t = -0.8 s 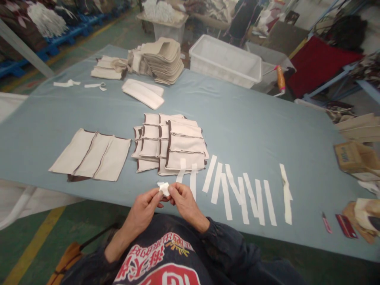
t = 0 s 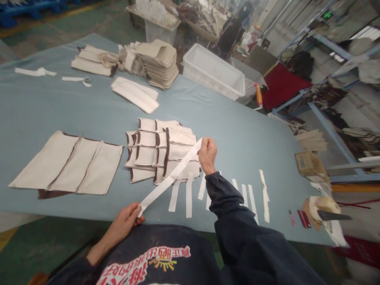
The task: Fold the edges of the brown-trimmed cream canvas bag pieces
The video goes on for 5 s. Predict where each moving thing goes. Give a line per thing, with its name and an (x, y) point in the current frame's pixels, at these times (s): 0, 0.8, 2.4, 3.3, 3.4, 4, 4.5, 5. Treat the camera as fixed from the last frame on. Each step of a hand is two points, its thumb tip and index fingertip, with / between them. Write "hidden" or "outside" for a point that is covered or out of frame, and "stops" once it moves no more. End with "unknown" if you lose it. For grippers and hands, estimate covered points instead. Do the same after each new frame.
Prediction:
brown-trimmed cream canvas bag piece: (70, 165) (70, 165) (70, 165) (78, 170) (81, 170) (87, 169) (50, 177) (19, 174)
white fabric strip: (156, 194) (149, 191) stops
white fabric strip: (188, 158) (187, 134) (168, 231) (94, 219) (87, 220) (70, 217) (105, 210) outside
left hand: (145, 206)/(142, 217) (132, 209)/(130, 209) (178, 241)/(171, 259) (52, 147)/(55, 143) (54, 144)/(57, 139) (113, 154)/(114, 150) (69, 150)/(70, 156) outside
right hand: (205, 138)/(203, 145) (191, 124)/(191, 132) (173, 229)/(165, 239) (92, 214)/(94, 230) (84, 214)/(85, 230) (72, 211)/(67, 226) (109, 203)/(105, 217) outside

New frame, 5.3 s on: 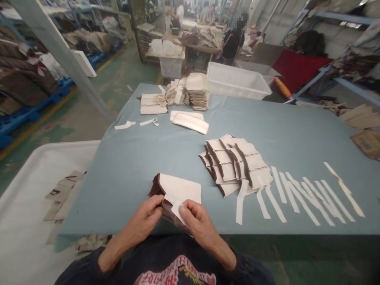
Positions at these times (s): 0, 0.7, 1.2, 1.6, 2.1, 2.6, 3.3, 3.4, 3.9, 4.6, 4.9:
brown-trimmed cream canvas bag piece: (177, 198) (201, 187) (228, 183) (237, 182) (219, 187) (220, 186) (222, 179) (221, 178) (216, 179) (222, 186) (230, 187)
white fabric strip: (177, 211) (191, 204) (200, 192) (208, 180) (197, 182) (197, 181) (196, 181) (196, 181) (192, 181) (194, 188) (201, 195)
left hand: (163, 208)/(168, 213) (178, 205)/(177, 209) (193, 183)/(189, 194) (200, 174)/(194, 187) (193, 175)/(184, 188) (193, 176)/(183, 187) (192, 176)/(182, 186) (192, 175)/(181, 186) (191, 174)/(181, 186) (194, 187)/(191, 193) (193, 190)/(190, 197)
right hand: (180, 204)/(184, 218) (193, 199)/(195, 211) (202, 188)/(201, 193) (208, 176)/(208, 181) (197, 179)/(198, 185) (194, 181)/(196, 184) (192, 180)/(197, 182) (192, 180)/(197, 183) (190, 181)/(194, 182) (191, 185)/(196, 187) (191, 183)/(198, 191)

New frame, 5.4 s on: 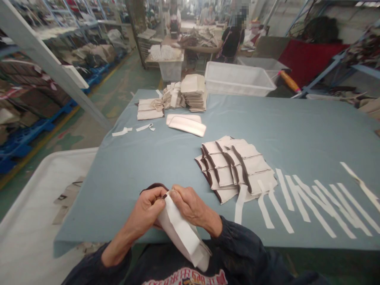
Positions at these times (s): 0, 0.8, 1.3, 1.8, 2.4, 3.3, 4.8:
brown-trimmed cream canvas bag piece: (176, 227) (167, 242) (169, 241) (174, 229) (174, 224) (175, 222) (176, 237)
white fabric strip: (182, 228) (179, 263) (172, 261) (169, 250) (173, 246) (186, 242) (174, 264)
left hand: (165, 201)/(164, 207) (165, 220)/(165, 218) (160, 218)/(168, 220) (160, 210)/(165, 213) (167, 211)/(175, 214) (172, 193)/(171, 212) (174, 219)/(159, 231)
right hand: (169, 193)/(176, 203) (168, 219)/(180, 217) (168, 223)/(174, 223) (166, 207)/(177, 218) (172, 209)/(176, 216) (187, 208)/(186, 212) (180, 221)/(180, 222)

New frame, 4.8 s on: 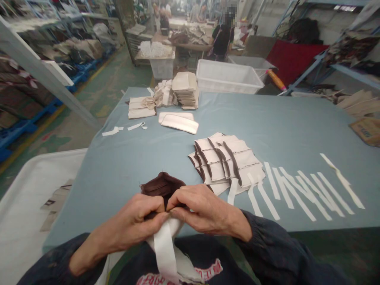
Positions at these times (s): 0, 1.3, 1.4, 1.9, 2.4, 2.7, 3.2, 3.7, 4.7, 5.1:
brown-trimmed cream canvas bag piece: (167, 227) (148, 265) (149, 269) (164, 275) outside outside outside (172, 280) (169, 268) (171, 259)
white fabric strip: (164, 252) outside outside outside hidden hidden hidden hidden hidden hidden
left hand: (165, 211)/(150, 223) (150, 239)/(138, 246) (151, 240)/(136, 248) (144, 236)/(136, 239) (153, 248)/(152, 254) (163, 248)/(162, 250) (168, 236)/(161, 247) (159, 228)/(158, 238) (161, 220)/(157, 225) (162, 218)/(161, 223)
right hand: (171, 212)/(171, 213) (152, 246)/(162, 246) (156, 240)/(162, 248) (175, 236)/(193, 247) (163, 257)/(169, 238) (161, 259)/(172, 238) (171, 241)/(177, 235) (168, 225)/(171, 228) (166, 217)/(163, 217) (166, 213)/(171, 217)

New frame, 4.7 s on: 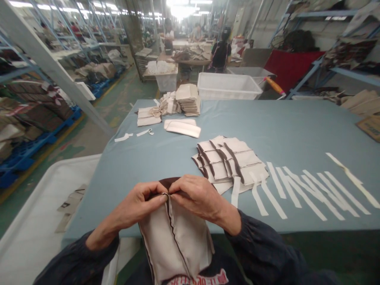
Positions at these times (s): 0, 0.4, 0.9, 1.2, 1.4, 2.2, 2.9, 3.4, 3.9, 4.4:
brown-trimmed cream canvas bag piece: (175, 233) (176, 229) (174, 229) (176, 232) (180, 233) (180, 236) (184, 231) (178, 226) (176, 214) (174, 208)
left hand: (167, 196)/(165, 203) (168, 195)/(168, 203) (174, 196)/(169, 204) (172, 198)/(169, 206) (170, 197)/(169, 201) (162, 198)/(165, 207) (161, 196)/(167, 204) (167, 194)/(164, 204) (166, 191)/(154, 202) (163, 185)/(158, 197)
right hand: (172, 195)/(169, 195) (172, 193)/(176, 198) (179, 188)/(179, 192) (181, 192)/(177, 194) (178, 192)/(175, 195) (175, 202)/(172, 203) (180, 198)/(173, 201) (182, 195)/(175, 197) (167, 193)/(170, 197) (172, 186)/(167, 187)

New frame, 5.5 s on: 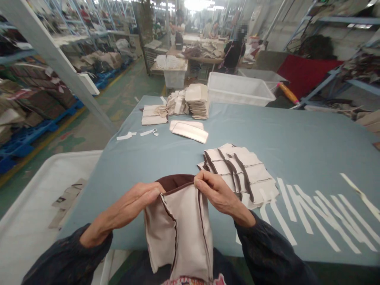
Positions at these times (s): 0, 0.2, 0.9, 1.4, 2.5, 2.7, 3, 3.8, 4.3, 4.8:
brown-trimmed cream canvas bag piece: (178, 228) (173, 232) (170, 229) (171, 230) (166, 229) (165, 230) (164, 233) (168, 229) (169, 231) (174, 232)
left hand: (160, 188)/(160, 203) (167, 201)/(166, 205) (168, 197)/(167, 207) (172, 194)/(168, 205) (170, 197)/(166, 204) (169, 199)/(166, 207) (167, 201)/(164, 207) (165, 204)/(164, 208) (163, 202)/(168, 207) (164, 207)/(170, 210)
right hand: (193, 181)/(198, 190) (189, 182)/(188, 187) (186, 196)/(179, 195) (175, 200)/(175, 199) (173, 197)/(173, 197) (176, 199)/(172, 200) (175, 199)/(172, 202) (174, 200)/(173, 203) (175, 204)/(172, 205) (174, 202)/(176, 206)

